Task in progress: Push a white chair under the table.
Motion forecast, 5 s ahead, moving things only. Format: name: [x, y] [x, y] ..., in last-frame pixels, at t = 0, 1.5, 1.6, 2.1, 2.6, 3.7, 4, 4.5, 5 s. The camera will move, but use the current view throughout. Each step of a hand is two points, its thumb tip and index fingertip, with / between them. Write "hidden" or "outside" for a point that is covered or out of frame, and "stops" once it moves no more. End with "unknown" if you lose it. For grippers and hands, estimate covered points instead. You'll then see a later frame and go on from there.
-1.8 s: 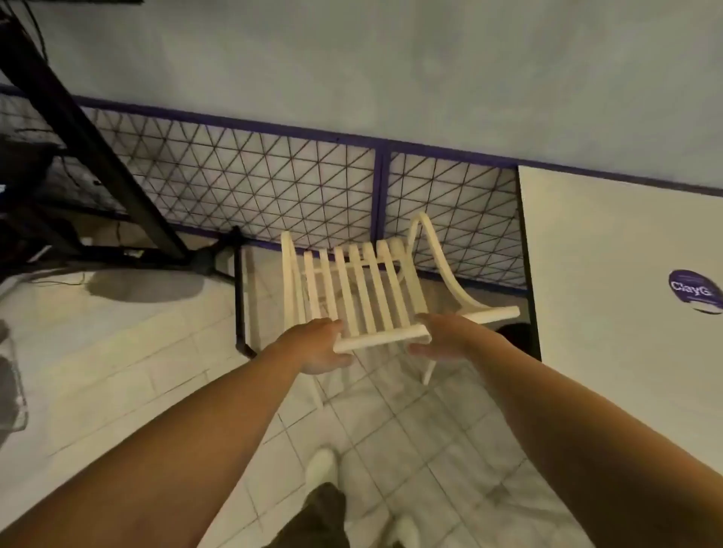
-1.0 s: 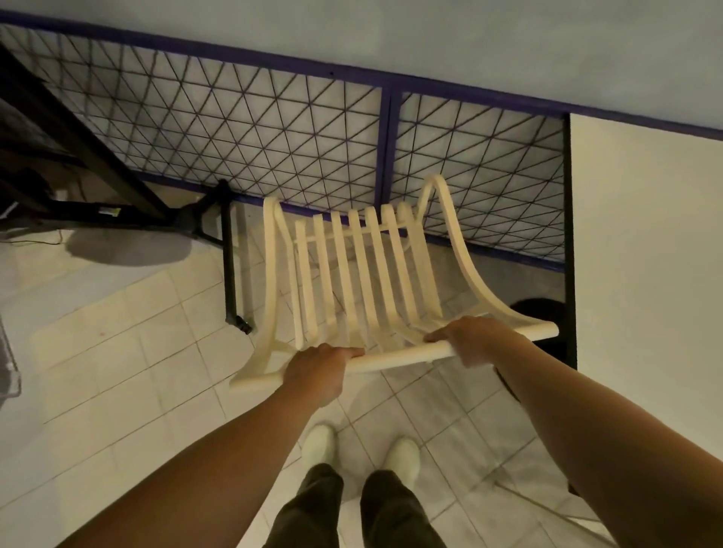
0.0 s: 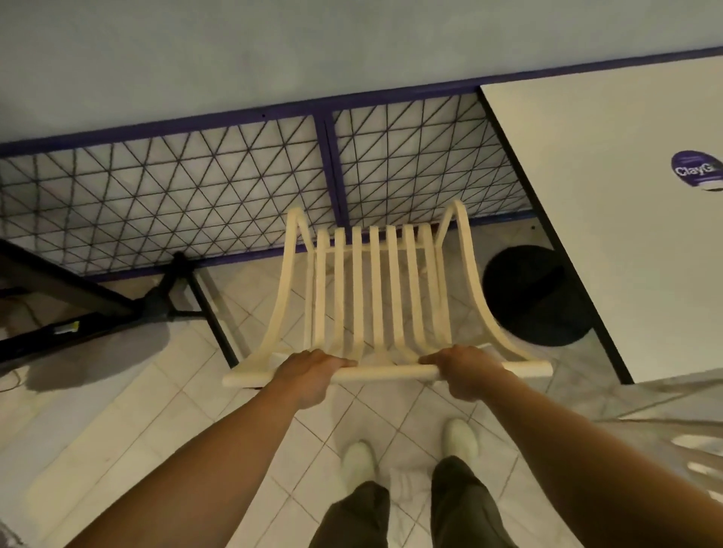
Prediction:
white slatted armchair: [376, 311] [381, 312] [381, 313] [383, 321] [390, 326] [379, 314] [374, 305] [367, 300] [372, 304]
left hand: [316, 380]/[357, 357] [302, 378]/[348, 354] [296, 373]/[344, 353] [284, 341]/[333, 344] [299, 357]/[332, 344] [278, 310]/[320, 320] [278, 287]/[316, 304] [277, 281]/[311, 299] [275, 281]/[313, 298]
right hand: [445, 379]/[417, 356] [454, 394]/[418, 360] [449, 399]/[413, 363] [416, 424]/[395, 378] [404, 433]/[391, 387] [382, 427]/[377, 390] [358, 413]/[361, 379] [338, 408]/[344, 376] [347, 415]/[351, 370]

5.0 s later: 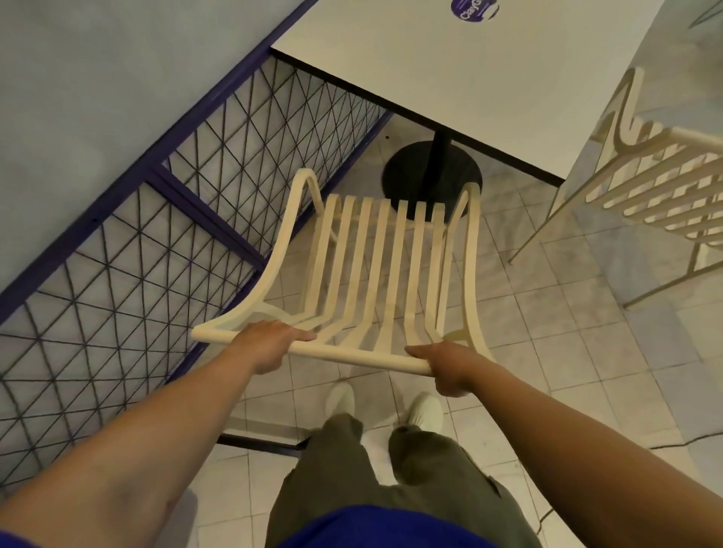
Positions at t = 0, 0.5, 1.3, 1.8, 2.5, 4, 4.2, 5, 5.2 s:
white slatted armchair: [372, 287] [366, 280] [345, 277] [335, 276] [331, 276] [330, 269] [322, 242] stops
left hand: [276, 346]/[320, 328] [255, 315]/[296, 308] [207, 291]/[253, 291] [188, 289]/[237, 287] [181, 286]/[223, 285] [221, 311]/[243, 283] [248, 299]/[258, 283] [483, 383]/[474, 356] [559, 405]/[546, 377]
right hand: [436, 380]/[404, 348] [404, 367]/[379, 337] [333, 369]/[321, 337] [314, 369]/[303, 337] [298, 369]/[286, 335] [282, 343]/[302, 321] [300, 329]/[322, 317] [536, 413]/[540, 396] [606, 436]/[605, 419]

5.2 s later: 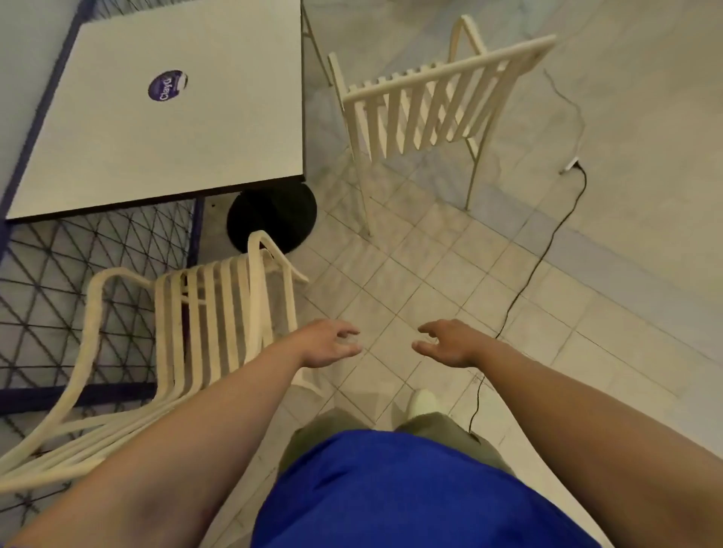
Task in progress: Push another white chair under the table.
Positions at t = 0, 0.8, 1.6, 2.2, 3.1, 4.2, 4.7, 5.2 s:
white slatted armchair: [418, 113] [418, 113] [418, 113] [415, 125] stops
left hand: [365, 347]/[359, 330] [421, 201]/[412, 198] [451, 51]/[439, 52] [415, 97]/[414, 91] [397, 104]/[416, 92] [463, 97]/[461, 78] stops
right hand: [412, 342]/[421, 326] [459, 187]/[466, 185] [472, 42]/[467, 41] [481, 76]/[466, 79] [492, 68]/[462, 70] [521, 35]/[489, 49] stops

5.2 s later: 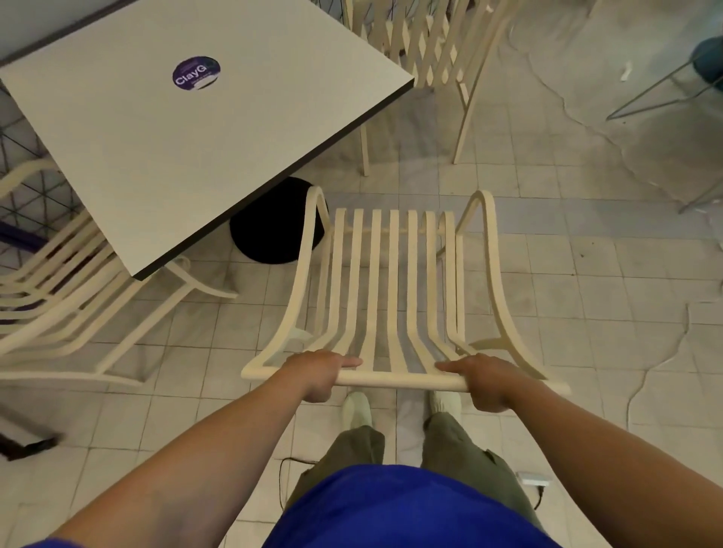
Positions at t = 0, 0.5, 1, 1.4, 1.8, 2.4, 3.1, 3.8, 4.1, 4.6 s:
white slatted armchair: [392, 305] [399, 305] [392, 307] [390, 304] [402, 305] [397, 315] [405, 310] [423, 293] [424, 284] [405, 277]
left hand: [321, 383]/[362, 354] [322, 390]/[365, 360] [332, 404]/[368, 366] [340, 412]/[373, 369] [352, 413]/[381, 370] [366, 418]/[390, 373] [372, 419]/[395, 372] [418, 414]/[424, 360] [426, 403]/[430, 351] [414, 391]/[418, 339]
right hand: [475, 397]/[436, 358] [479, 392]/[439, 358] [485, 379]/[442, 350] [490, 373]/[447, 347] [494, 366]/[449, 344] [501, 358]/[456, 341] [512, 348]/[472, 338] [531, 309]/[490, 309] [531, 291]/[489, 293] [517, 279]/[476, 282]

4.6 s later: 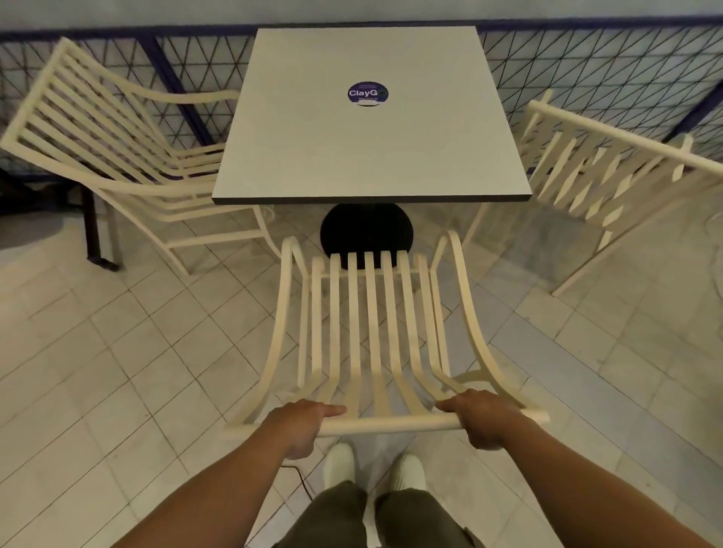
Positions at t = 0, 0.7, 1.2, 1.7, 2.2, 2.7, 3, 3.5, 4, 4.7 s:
white slatted armchair: [373, 342] [372, 333] [373, 326] [373, 319] [375, 329] [375, 329] [375, 328] [376, 327] [377, 298] [377, 298]
left hand: [303, 438]/[346, 402] [304, 418]/[343, 385] [303, 405]/[343, 377] [302, 394]/[340, 367] [301, 405]/[343, 377] [304, 409]/[344, 381] [307, 411]/[346, 382] [303, 412]/[348, 383] [363, 392]/[354, 367] [543, 400]/[525, 376]
right hand: [471, 429]/[436, 399] [464, 410]/[431, 383] [461, 402]/[429, 376] [458, 391]/[427, 367] [463, 407]/[431, 381] [466, 407]/[432, 382] [466, 408]/[434, 382] [466, 408]/[428, 381] [421, 376]/[427, 356] [602, 403]/[603, 387]

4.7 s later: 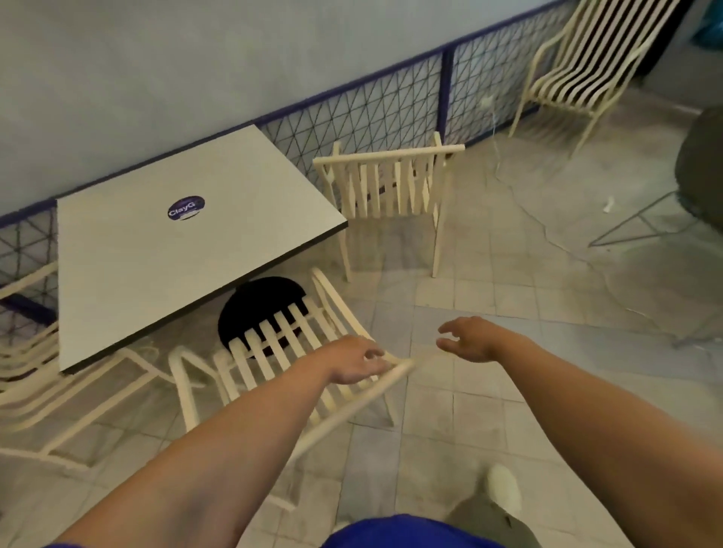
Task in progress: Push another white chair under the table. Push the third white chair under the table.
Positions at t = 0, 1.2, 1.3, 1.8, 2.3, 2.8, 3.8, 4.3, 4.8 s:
left hand: [391, 364]/[382, 354] [470, 239]/[455, 242] [457, 226]/[442, 230] [419, 172]/[408, 174] [385, 149]/[376, 141] [363, 166]/[374, 163] [382, 169]/[395, 164] [406, 175]/[413, 167] [403, 177]/[410, 170]
right hand: [436, 339]/[440, 328] [497, 233]/[492, 231] [485, 224]/[481, 223] [438, 170]/[432, 169] [415, 148]/[410, 143] [417, 163]/[404, 162] [442, 159]/[423, 160] [457, 153]/[436, 156] [455, 152]/[438, 156]

